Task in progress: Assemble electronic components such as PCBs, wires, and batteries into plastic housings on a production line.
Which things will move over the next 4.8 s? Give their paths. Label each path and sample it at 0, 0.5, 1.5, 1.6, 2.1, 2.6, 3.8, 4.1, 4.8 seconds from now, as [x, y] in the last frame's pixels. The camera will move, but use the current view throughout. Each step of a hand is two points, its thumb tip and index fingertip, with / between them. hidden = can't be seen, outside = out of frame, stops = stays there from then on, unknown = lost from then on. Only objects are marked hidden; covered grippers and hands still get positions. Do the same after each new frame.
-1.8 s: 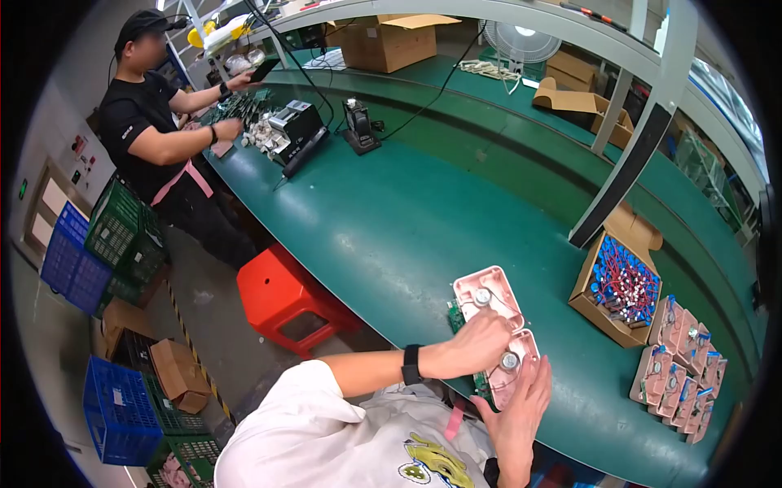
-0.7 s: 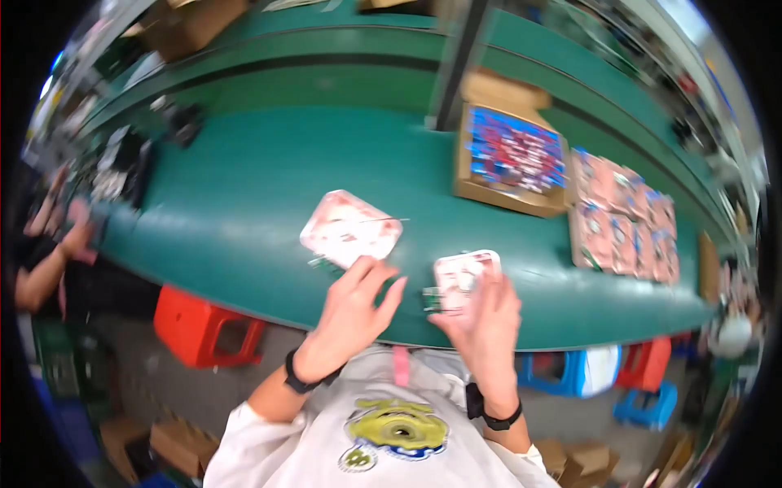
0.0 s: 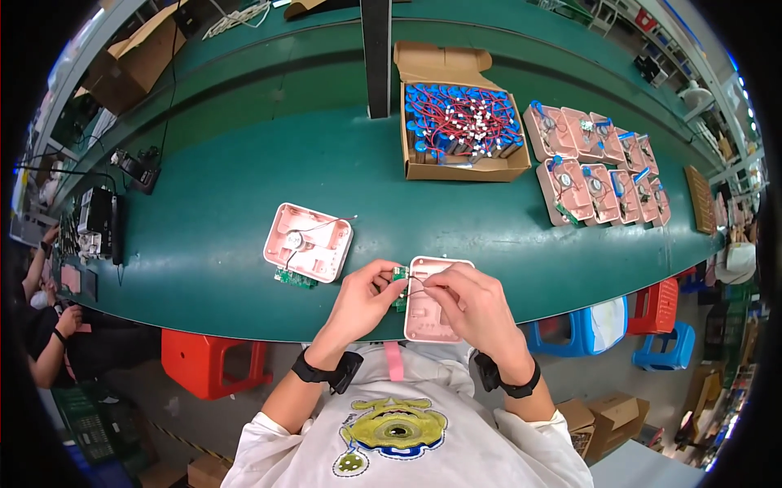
green circuit board: [400, 287] [394, 282] [400, 283] [400, 284] [399, 286] [405, 288] [382, 284] [388, 284] [401, 273]
blue cylindrical battery with wires: hidden hidden hidden hidden hidden hidden hidden [459, 171] [448, 243]
left hand: [402, 284]/[401, 271] [398, 280]/[397, 267] [405, 287]/[405, 268] [406, 287]/[408, 268] [404, 290]/[406, 271] [407, 294]/[408, 276] [384, 283]/[381, 270] [390, 278]/[387, 267] [403, 276]/[402, 265]
right hand: [434, 288]/[430, 281] [443, 273]/[440, 268] [425, 278]/[427, 273] [426, 278]/[426, 273] [427, 280]/[428, 277] [424, 281]/[424, 278] [446, 127]/[445, 123] [488, 125]/[480, 122] [469, 225]/[463, 211]

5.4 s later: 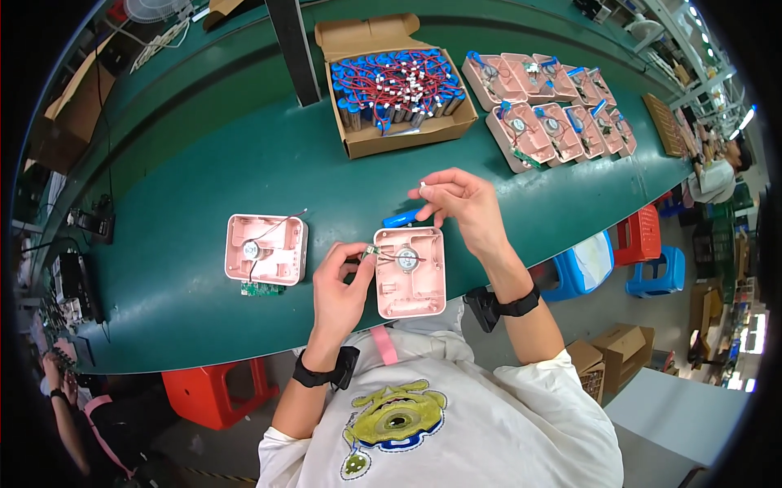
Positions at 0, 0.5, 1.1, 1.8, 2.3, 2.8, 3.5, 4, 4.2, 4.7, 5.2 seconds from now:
pink plastic housing with motor: [409, 272] [409, 272] [409, 272] [409, 272] [387, 271] [361, 285] [353, 293] stops
green circuit board: [367, 256] [368, 250] [371, 262] [367, 259] [359, 267] [351, 273] [335, 288] [337, 295] [340, 295] [337, 297] [334, 298]
blue cylindrical battery with wires: [401, 218] [397, 222] [382, 222] [384, 219] [410, 223] [418, 255] [348, 257] [340, 261] [349, 264] [352, 255] [337, 269]
left hand: [371, 260]/[367, 248] [373, 250]/[368, 240] [378, 254]/[375, 243] [374, 252]/[376, 240] [375, 237]/[378, 227] [355, 274]/[350, 259] [342, 288]/[336, 274] [343, 289]/[334, 277] [346, 289]/[338, 274] [344, 290]/[342, 266] [338, 294]/[327, 274]
right hand: [425, 190]/[420, 183] [403, 227]/[404, 225] [396, 247]/[397, 248] [417, 227]/[403, 216] [437, 270]/[421, 256] [428, 262]/[413, 248] [358, 265]/[341, 243] [353, 272]/[329, 253] [353, 271]/[330, 254] [360, 271]/[343, 248] [348, 278]/[329, 263]

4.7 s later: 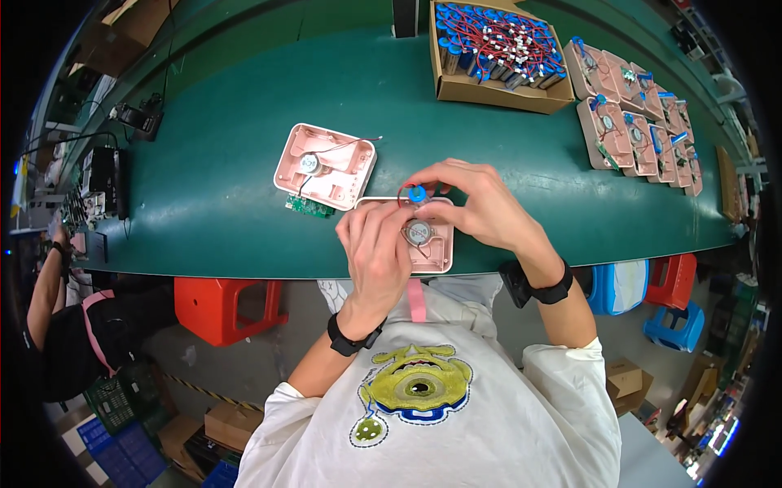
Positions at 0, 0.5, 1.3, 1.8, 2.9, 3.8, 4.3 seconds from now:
green circuit board: [389, 235] [386, 236] [377, 232] [375, 233] [382, 200] [394, 194] [390, 193]
blue cylindrical battery with wires: [418, 195] [395, 206] [401, 207] [401, 212] hidden [418, 209] hidden
left hand: [396, 230]/[404, 203] [390, 232]/[387, 208] [385, 228]/[376, 206] [380, 227]/[376, 210] [367, 212]/[364, 201] [380, 195]/[377, 187] [380, 199]/[382, 185]
right hand: [423, 213]/[410, 185] [405, 218]/[390, 197] [408, 209]/[400, 188] [415, 215]/[411, 194] [403, 192]/[403, 185] [419, 212]/[409, 191] [406, 198]/[398, 187]

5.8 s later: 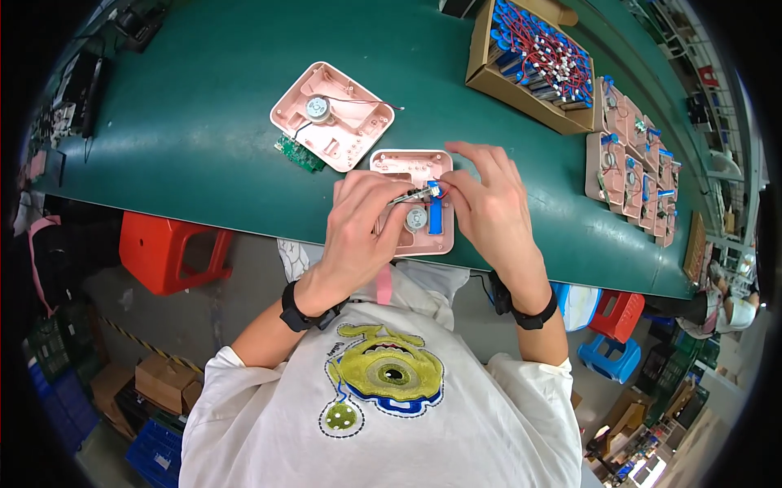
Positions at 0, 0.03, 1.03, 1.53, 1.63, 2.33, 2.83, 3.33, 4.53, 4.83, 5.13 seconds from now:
pink plastic housing with motor: [412, 203] [412, 203] [412, 203] [412, 203] [412, 203] [412, 203] [412, 203] [412, 203] [412, 189] [427, 191] [429, 193]
green circuit board: [413, 195] [413, 195] [416, 186] [423, 190] [423, 191] [411, 180] [418, 174] [415, 181] [425, 171] stops
blue cylindrical battery with wires: [435, 210] [435, 210] [413, 263] [430, 257] [425, 257] [432, 265] [443, 261] [457, 267] [436, 232] [454, 229] [457, 229]
left hand: [404, 206]/[405, 188] [402, 207]/[404, 188] [404, 196]/[411, 176] [401, 197]/[410, 172] [398, 197]/[407, 179] [400, 186]/[404, 178] [438, 279]/[428, 271] [426, 270]/[434, 260] [400, 177]/[422, 132] [405, 181]/[418, 156] [408, 176]/[418, 154]
right hand: [448, 192]/[448, 171] [449, 191]/[448, 172] [454, 207]/[449, 190] [437, 205]/[433, 183] [437, 205]/[435, 183] [444, 209]/[436, 197] [442, 208]/[435, 198] [455, 204]/[448, 194] [456, 188]/[452, 179] [462, 188]/[460, 178] [461, 182]/[460, 167]

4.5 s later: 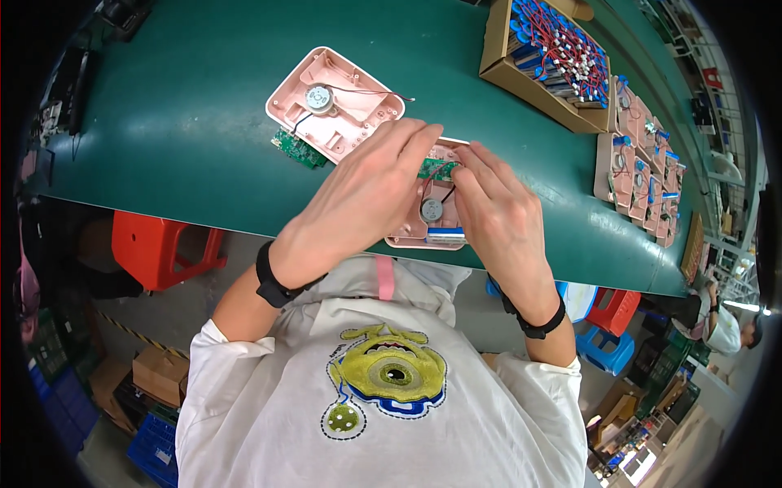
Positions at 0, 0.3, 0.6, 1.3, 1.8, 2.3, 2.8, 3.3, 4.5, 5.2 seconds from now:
pink plastic housing with motor: [428, 195] [443, 198] [445, 200] [444, 205] [452, 209] [450, 206] [449, 204] [453, 203] [456, 204] [456, 211]
blue cylindrical battery with wires: [446, 234] [465, 232] [468, 232] [462, 234] [463, 240] [466, 237] [465, 238] [470, 238] [470, 245] [471, 236]
left hand: [409, 175]/[437, 128] [414, 179]/[430, 154] [418, 174]/[429, 151] [407, 175]/[422, 159] [406, 174]/[413, 167] [404, 187]/[427, 168] [403, 195]/[425, 175] [407, 194]/[426, 174] [411, 209]/[426, 181] [411, 195]/[432, 174]
right hand: [468, 188]/[465, 179] [474, 188]/[473, 178] [473, 181]/[473, 167] [475, 181]/[469, 167] [475, 184]/[468, 174] [479, 181]/[474, 174] [476, 175]/[477, 175] [469, 178]/[477, 148] [491, 247]/[498, 211] [462, 248]/[477, 223]

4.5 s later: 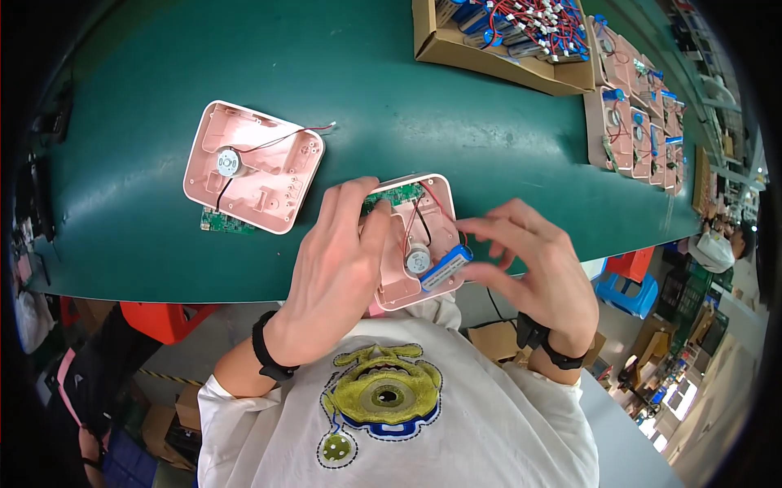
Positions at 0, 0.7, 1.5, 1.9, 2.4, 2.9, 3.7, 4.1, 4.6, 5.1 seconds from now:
pink plastic housing with motor: [411, 242] [414, 238] [417, 240] [416, 240] [416, 240] [414, 237] [411, 235] [420, 234] [451, 225] [631, 10]
green circuit board: [395, 195] [398, 188] [401, 190] [399, 188] [401, 189] [396, 189] [392, 187] [395, 193] [434, 203] outside
blue cylindrical battery with wires: [445, 268] [444, 260] [444, 237] [442, 233] [441, 233] [438, 244] [435, 216] [447, 229] [479, 218] [652, 23]
left hand: [371, 242]/[379, 208] [368, 225]/[385, 197] [372, 231]/[387, 205] [370, 232]/[384, 206] [372, 230]/[386, 204] [374, 232]/[378, 211] [371, 213]/[386, 198] [387, 215]/[395, 203] [429, 233]/[432, 209] [366, 278]/[377, 263]
right hand: [469, 267]/[469, 225] [436, 274]/[447, 245] [438, 236]/[449, 220] [442, 227]/[443, 205] [438, 225]/[439, 194] [412, 241]/[430, 214] [413, 205]/[435, 176] [414, 279]/[464, 207] [431, 263]/[479, 207] [625, 35]/[656, 18]

